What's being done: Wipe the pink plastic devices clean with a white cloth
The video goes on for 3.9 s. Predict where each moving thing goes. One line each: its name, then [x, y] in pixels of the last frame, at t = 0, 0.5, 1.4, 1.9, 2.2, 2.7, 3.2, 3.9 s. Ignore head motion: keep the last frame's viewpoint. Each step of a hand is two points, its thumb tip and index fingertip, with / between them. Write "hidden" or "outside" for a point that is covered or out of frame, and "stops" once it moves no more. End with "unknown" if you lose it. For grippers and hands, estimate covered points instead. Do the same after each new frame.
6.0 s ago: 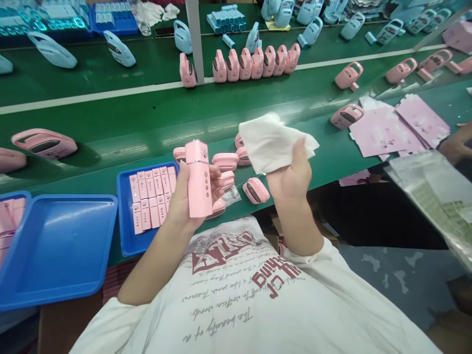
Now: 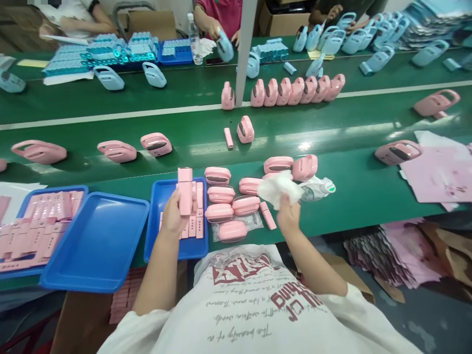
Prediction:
white cloth: [279, 188] [252, 185] [286, 199] [286, 211] [270, 167] [238, 184] [255, 191] [292, 205]
pink toy microphone: [185, 191] [234, 214] [276, 198] [273, 214] stops
pink speaker with handle: [156, 144] [156, 144] [156, 144] [174, 141] [199, 148] [219, 189] [246, 220] [254, 206]
left hand: [179, 188]/[188, 191] [222, 215]/[240, 198] [240, 194]/[242, 191] [175, 141]/[169, 137] [194, 144]/[187, 149] [223, 169]/[224, 168] [245, 177]/[241, 183] [260, 237]/[236, 189]
right hand: [284, 193]/[272, 189] [240, 209]/[224, 188] [270, 203]/[273, 205] [286, 212]/[281, 210] [277, 172]/[265, 175] [224, 204]/[220, 191] unknown

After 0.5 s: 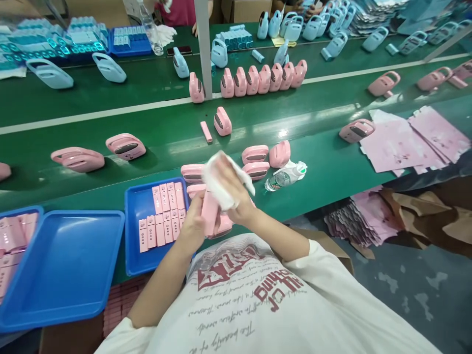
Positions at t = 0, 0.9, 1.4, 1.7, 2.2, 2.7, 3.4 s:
white cloth: [225, 179] [267, 188] [268, 199] [246, 159] [213, 180] [230, 185] [262, 193]
pink toy microphone: [209, 211] [257, 189] [256, 205] stops
pink speaker with handle: [125, 147] [125, 147] [142, 143] [168, 148] [186, 189] [209, 216] [221, 200]
left hand: [193, 215]/[215, 195] [220, 190]/[222, 187] [145, 144]/[137, 140] [163, 144]/[156, 151] [192, 167]/[195, 166] [210, 172]/[210, 179] [236, 231]/[205, 186]
right hand: [214, 205]/[198, 187] [252, 195]/[255, 196] [268, 200]/[264, 199] [251, 163]/[242, 168] [201, 202]/[196, 191] unknown

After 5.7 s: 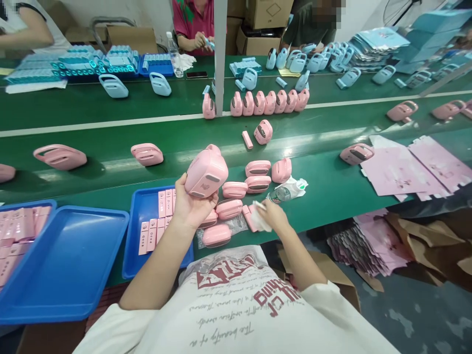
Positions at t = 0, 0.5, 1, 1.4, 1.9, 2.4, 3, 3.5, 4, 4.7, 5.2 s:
white cloth: [261, 215] [266, 234] [238, 181] [217, 165] [207, 150] [200, 189] [220, 184] [237, 180] [237, 197] [208, 197] [226, 196]
pink toy microphone: [256, 216] [257, 216] [223, 160] [214, 150] stops
pink speaker with handle: [206, 172] [190, 136] [182, 140] [205, 146] stops
pink speaker with handle: [147, 153] [147, 153] [147, 153] [159, 154] [155, 161] [180, 195] [203, 205] [204, 192] [211, 191] [208, 195] [206, 198]
left hand: [186, 172]/[203, 174] [197, 150]/[188, 142] [189, 156]/[178, 150] [153, 158]/[152, 149] [144, 152]/[145, 147] [184, 171]/[178, 167] [192, 176]/[186, 166] [181, 183]/[196, 182] [194, 187]/[216, 191] unknown
right hand: [256, 209]/[259, 209] [259, 221]/[259, 224] [223, 169]/[225, 169] [209, 158]/[211, 159] [210, 146]/[206, 145] [201, 203]/[183, 194] [225, 190]/[210, 190] [236, 191]/[225, 181] [223, 235]/[210, 211] [215, 221]/[193, 211] [218, 222]/[205, 204]

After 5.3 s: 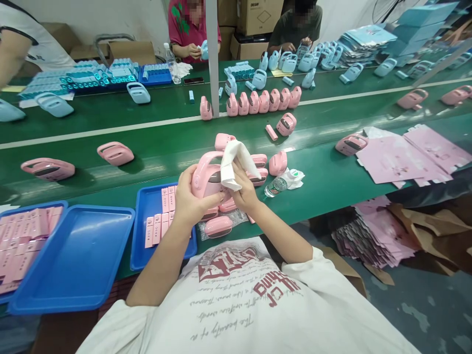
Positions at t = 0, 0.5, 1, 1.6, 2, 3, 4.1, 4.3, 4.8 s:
white cloth: [237, 163] [228, 166] [250, 190] [265, 187] [256, 227] [202, 162] [227, 191] [238, 183] [251, 180]
pink toy microphone: [249, 212] [249, 212] [249, 212] [249, 212] [249, 210] [198, 144] stops
pink speaker with handle: [210, 177] [210, 185] [223, 178] [234, 190] [184, 145] [179, 143] stops
pink speaker with handle: [116, 153] [116, 153] [116, 153] [116, 153] [116, 153] [136, 146] [205, 196] [206, 204] [222, 185]
left hand: [222, 194]/[202, 167] [208, 173]/[219, 175] [208, 179]/[219, 175] [233, 207]/[228, 184] [189, 155]/[176, 146] [135, 160]/[135, 154] [209, 174]/[204, 168] [217, 177]/[212, 170] [215, 193]/[204, 173]
right hand: [231, 188]/[216, 170] [218, 197]/[207, 186] [234, 205]/[223, 193] [263, 182]/[259, 186] [254, 222]/[251, 220] [195, 157]/[198, 160] [230, 202]/[208, 193] [235, 188]/[217, 184] [235, 187]/[234, 178]

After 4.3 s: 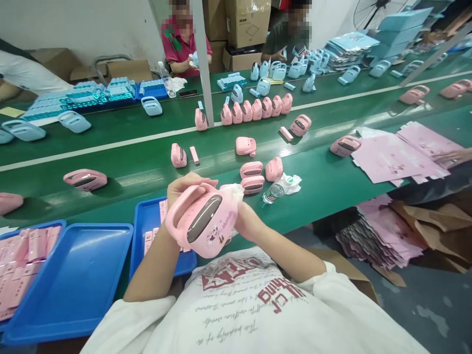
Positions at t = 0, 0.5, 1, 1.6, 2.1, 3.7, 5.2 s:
white cloth: [233, 195] [245, 191] [223, 199] [250, 168] [222, 201] [338, 195] [298, 208]
pink speaker with handle: [201, 220] [217, 198] [214, 207] [219, 193] [222, 183] [296, 198] [296, 196]
pink toy microphone: hidden hidden hidden hidden hidden [142, 235] [193, 206]
left hand: [210, 192]/[205, 186] [210, 206]/[199, 186] [228, 218]/[206, 179] [217, 200]/[206, 179] [215, 189]/[226, 193] [143, 233]/[153, 227] [191, 192]/[204, 196]
right hand: [229, 201]/[213, 197] [230, 199]/[229, 189] [217, 213]/[205, 205] [260, 168]/[236, 164] [216, 222]/[201, 217] [345, 189]/[342, 183] [297, 200]/[304, 197]

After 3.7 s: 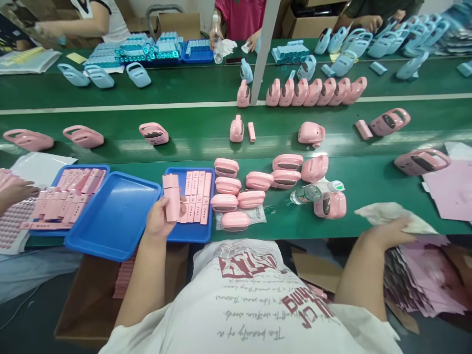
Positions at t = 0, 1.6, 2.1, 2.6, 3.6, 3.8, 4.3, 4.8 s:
white cloth: [391, 216] [327, 216] [324, 187] [319, 147] [214, 127] [209, 191] [271, 168] [291, 180]
pink speaker with handle: [330, 205] [330, 202] [319, 169] [304, 128] [217, 128] stops
pink toy microphone: [172, 198] [226, 184] [204, 156] [190, 131] [202, 132] stops
pink speaker with handle: [153, 133] [153, 133] [153, 133] [153, 133] [179, 135] [204, 140] [253, 193] [265, 182]
left hand: [170, 196]/[180, 193] [224, 168]/[237, 177] [209, 154]/[210, 156] [193, 131]/[190, 130] [179, 148]/[181, 148] [198, 149]/[201, 148] [233, 157]/[238, 159] [260, 199]/[241, 161]
right hand: [406, 212]/[403, 204] [330, 207]/[339, 206] unknown

